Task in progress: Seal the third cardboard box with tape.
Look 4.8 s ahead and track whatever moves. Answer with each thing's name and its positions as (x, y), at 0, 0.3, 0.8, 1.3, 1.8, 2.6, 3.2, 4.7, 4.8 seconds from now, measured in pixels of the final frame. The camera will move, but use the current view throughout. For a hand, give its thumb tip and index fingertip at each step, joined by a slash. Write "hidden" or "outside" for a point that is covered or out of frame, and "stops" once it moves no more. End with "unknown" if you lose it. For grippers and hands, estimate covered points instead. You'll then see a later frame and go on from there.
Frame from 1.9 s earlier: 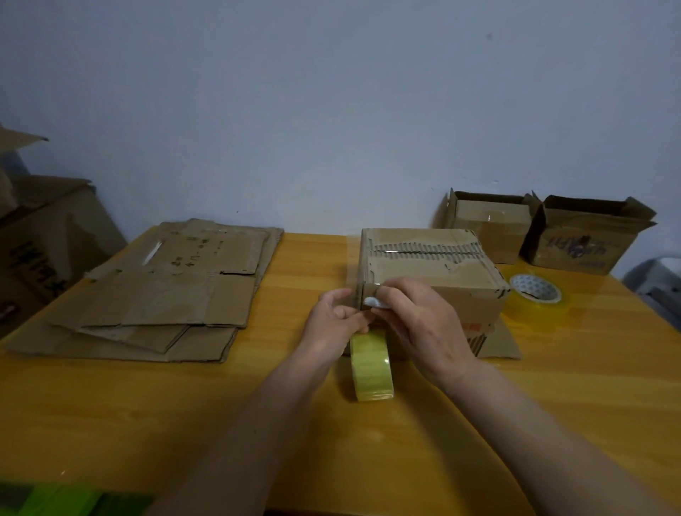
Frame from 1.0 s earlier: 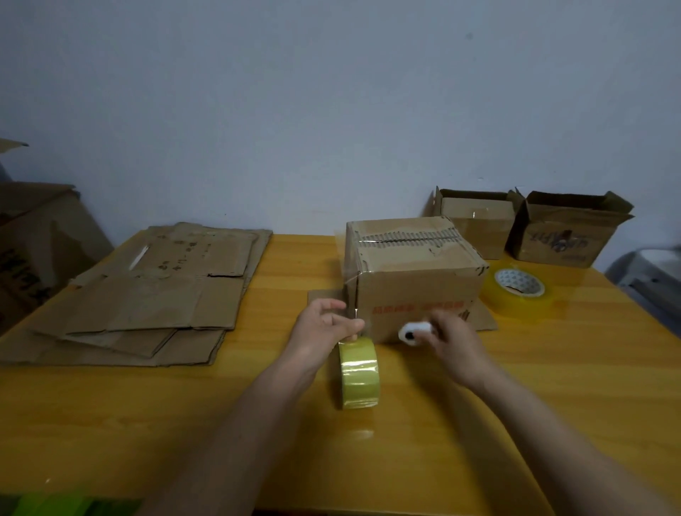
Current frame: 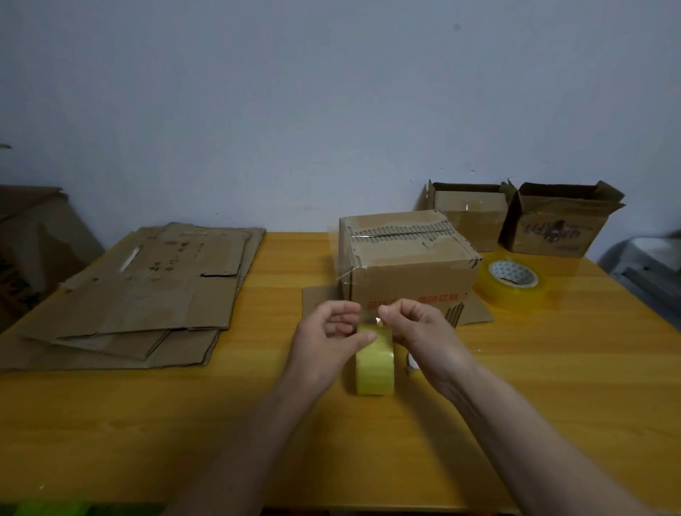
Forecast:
cardboard box with red print: (405, 269) (405, 269) (405, 269) (405, 269) (405, 269) (405, 269) (404, 275) (329, 281) (329, 281)
yellowish clear tape roll: (375, 362) (381, 361) (383, 371) (385, 372) (383, 384) (428, 331) (513, 378) stops
left hand: (372, 336)/(359, 307) (373, 331)/(352, 294) (360, 320)/(370, 311) (371, 330)/(372, 315) (367, 329)/(370, 331) (398, 308)/(407, 297) (385, 226)/(374, 213) (334, 320)/(315, 252) (326, 294)/(316, 254)
right hand: (377, 308)/(383, 326) (381, 308)/(383, 327) (388, 306)/(383, 333) (389, 309)/(384, 336) (404, 310)/(395, 285) (413, 352)/(433, 289) (415, 353)/(405, 346) (328, 300)/(325, 236) (321, 267)/(326, 235)

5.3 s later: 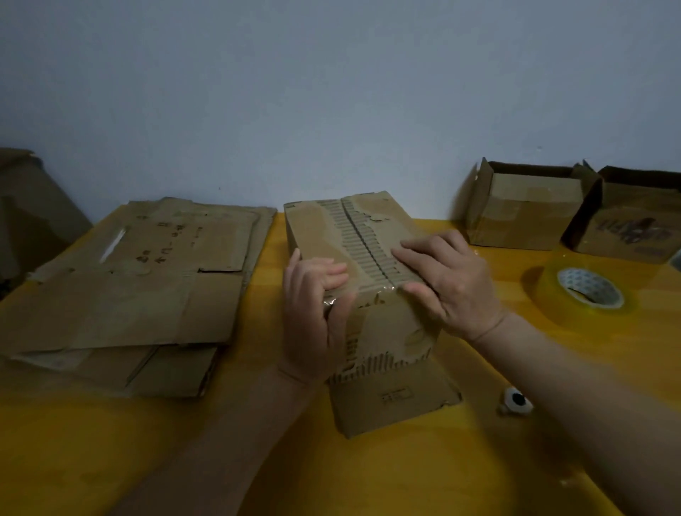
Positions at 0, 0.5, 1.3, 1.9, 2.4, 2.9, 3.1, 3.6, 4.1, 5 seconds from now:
cardboard box with red print: (362, 287) (361, 280) (363, 289) (348, 279) (411, 309) (392, 302) (384, 301) (381, 293) stops
yellowish clear tape roll: (575, 447) (575, 447) (575, 447) (575, 447) (575, 447) (575, 447) (575, 447) (602, 410) (514, 372) (529, 350)
left hand: (345, 277)/(344, 275) (387, 308)/(344, 263) (441, 298)/(388, 250) (328, 256)/(330, 246) (422, 336)/(450, 270) (448, 356)/(442, 281) (435, 353)/(436, 287) (578, 463)/(544, 369) (523, 403)/(523, 400) (352, 320)/(359, 321)
right hand: (404, 269)/(400, 244) (437, 238)/(427, 219) (471, 280)/(445, 253) (445, 290)/(419, 287) (504, 263)/(508, 249) (511, 305)/(493, 291) (578, 364)/(561, 358) (639, 463)/(624, 449) (523, 431)/(519, 414) (566, 390)/(595, 342)

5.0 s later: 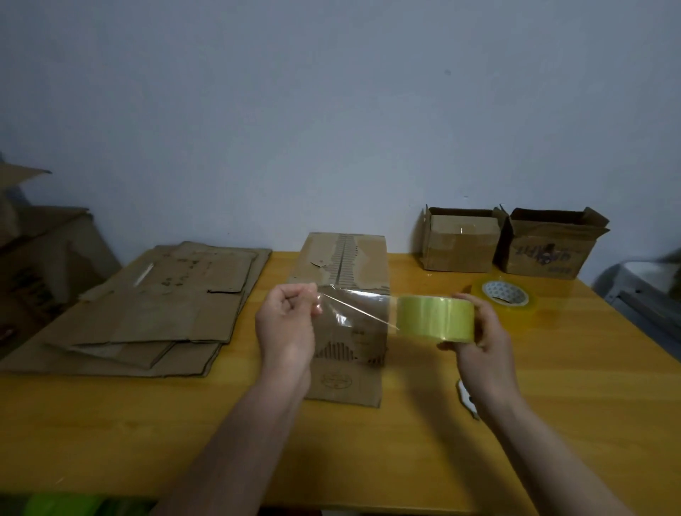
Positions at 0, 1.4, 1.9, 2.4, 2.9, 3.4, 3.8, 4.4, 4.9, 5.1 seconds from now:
cardboard box with red print: (343, 293) (343, 293) (343, 293) (343, 293) (375, 294) (377, 293) (400, 302) (400, 296) (396, 291) (396, 291)
yellowish clear tape roll: (435, 319) (443, 308) (422, 327) (416, 332) (398, 353) (376, 355) (337, 347) (331, 339) stops
small white box cutter: (467, 396) (467, 396) (467, 396) (467, 396) (467, 396) (467, 396) (466, 396) (388, 293) (350, 264) (348, 263)
left hand: (310, 286)/(314, 287) (274, 259)/(272, 262) (280, 286)/(283, 292) (272, 267)/(280, 268) (323, 257)/(314, 262) (385, 306)/(371, 274) (358, 308)/(377, 274) (361, 299)/(350, 242) (356, 316)/(334, 306) (343, 312)/(344, 318)
right hand: (446, 333)/(448, 295) (447, 291)/(429, 264) (419, 312)/(409, 289) (400, 313)/(398, 277) (388, 315)/(396, 313) (420, 308)/(414, 320) (470, 391)/(439, 385) (383, 292)/(378, 285) (353, 264)/(344, 256) (352, 262)/(344, 254)

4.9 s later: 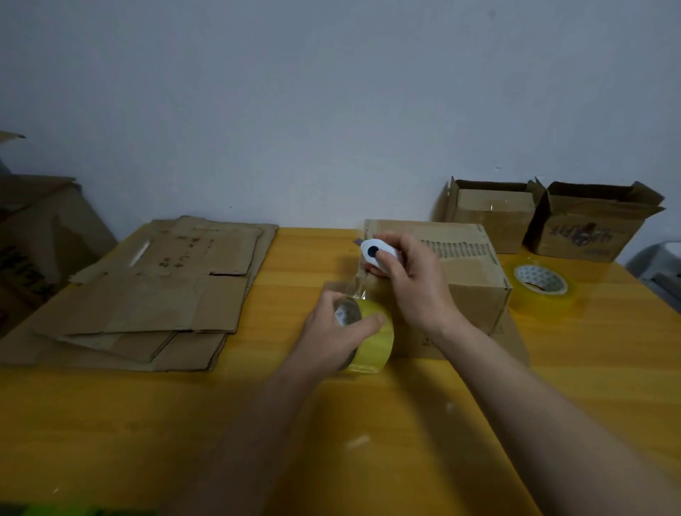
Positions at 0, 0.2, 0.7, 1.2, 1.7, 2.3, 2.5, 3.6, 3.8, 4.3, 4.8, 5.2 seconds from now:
yellowish clear tape roll: (360, 335) (359, 340) (357, 355) (363, 346) (362, 344) (362, 346) (359, 349) (405, 371) (409, 374) (414, 373) (412, 373) (432, 381)
small white box cutter: (379, 253) (376, 251) (373, 255) (376, 280) (395, 290) (451, 371) stops
left hand: (385, 313)/(356, 298) (371, 310)/(368, 312) (366, 325)/(369, 324) (363, 302)/(365, 307) (366, 299)/(367, 306) (365, 299)/(363, 309) (363, 304)/(363, 313) (389, 335)/(373, 310) (397, 345)/(387, 295) (400, 346)/(397, 326) (391, 337)/(393, 335) (412, 334)/(413, 332)
right hand: (380, 251)/(371, 242) (379, 249)/(369, 239) (375, 253)/(365, 241) (377, 287)/(370, 276) (399, 305)/(388, 291) (426, 318)/(434, 319) (362, 276)/(357, 248) (405, 318)/(410, 338) (412, 318)/(415, 338) (411, 320)/(413, 339) (422, 318)/(425, 277) (425, 334)/(424, 335)

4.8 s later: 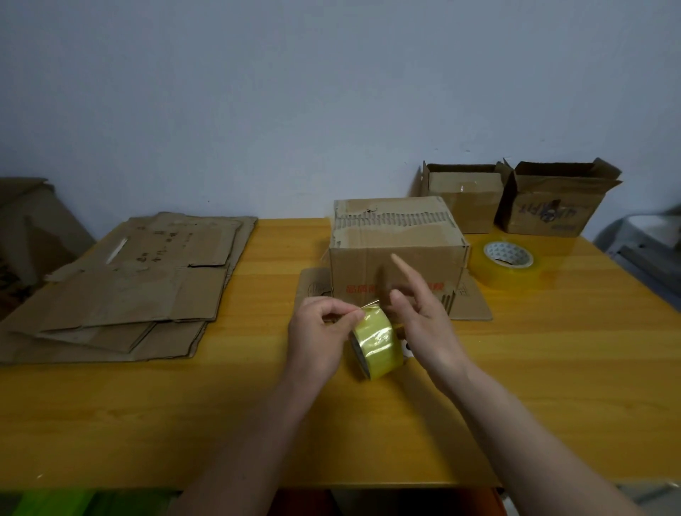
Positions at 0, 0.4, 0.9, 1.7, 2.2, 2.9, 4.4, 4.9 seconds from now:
cardboard box with red print: (397, 256) (397, 256) (400, 259) (362, 270) (351, 269) (345, 266) (350, 259) (349, 259)
yellowish clear tape roll: (377, 342) (392, 345) (499, 344) (514, 346) stops
left hand: (360, 312)/(361, 309) (379, 307)/(379, 305) (416, 235)/(406, 217) (319, 222)/(322, 233) (334, 277)/(319, 248) (306, 285)/(322, 243) (324, 242)/(316, 245) (357, 266)/(362, 244)
right hand: (387, 291)/(388, 252) (390, 306)/(388, 306) (489, 346)/(481, 297) (405, 234)/(395, 225) (354, 280)/(351, 242) (341, 292)/(316, 232) (371, 251)/(373, 235) (401, 244)/(385, 232)

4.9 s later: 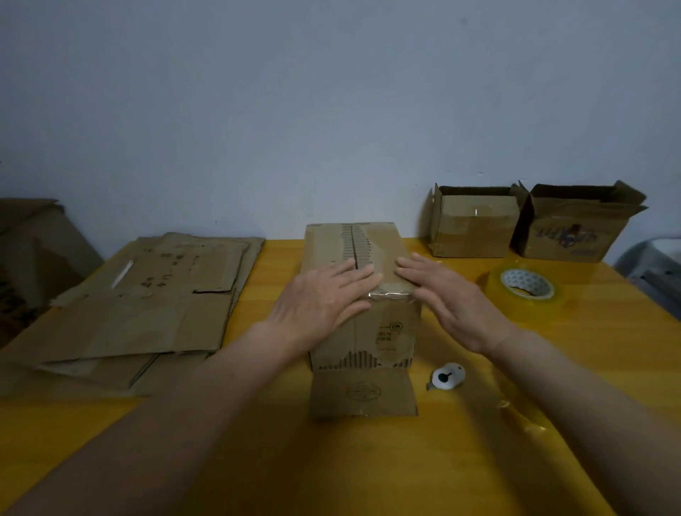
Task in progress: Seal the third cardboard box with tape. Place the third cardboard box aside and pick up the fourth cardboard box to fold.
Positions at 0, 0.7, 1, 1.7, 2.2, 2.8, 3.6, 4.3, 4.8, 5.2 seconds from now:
cardboard box with red print: (360, 296) (346, 300) (343, 302) (344, 295) (347, 295) (361, 307) (357, 310) (370, 243) (381, 216) (371, 223)
left hand: (368, 303)/(373, 277) (361, 320)/(356, 292) (315, 268)/(312, 277) (272, 280)/(245, 272) (337, 328)/(298, 300) (310, 287)/(273, 241) (257, 246)/(228, 234) (331, 235)/(308, 213) (344, 236)/(327, 204) (218, 325)/(211, 306)
right hand: (416, 282)/(398, 265) (337, 236)/(341, 223) (368, 247)/(366, 228) (430, 245)/(419, 253) (415, 312)/(413, 269) (438, 273)/(425, 238) (464, 213)/(459, 240) (412, 247)/(430, 218) (429, 239)/(441, 209) (300, 302)/(293, 306)

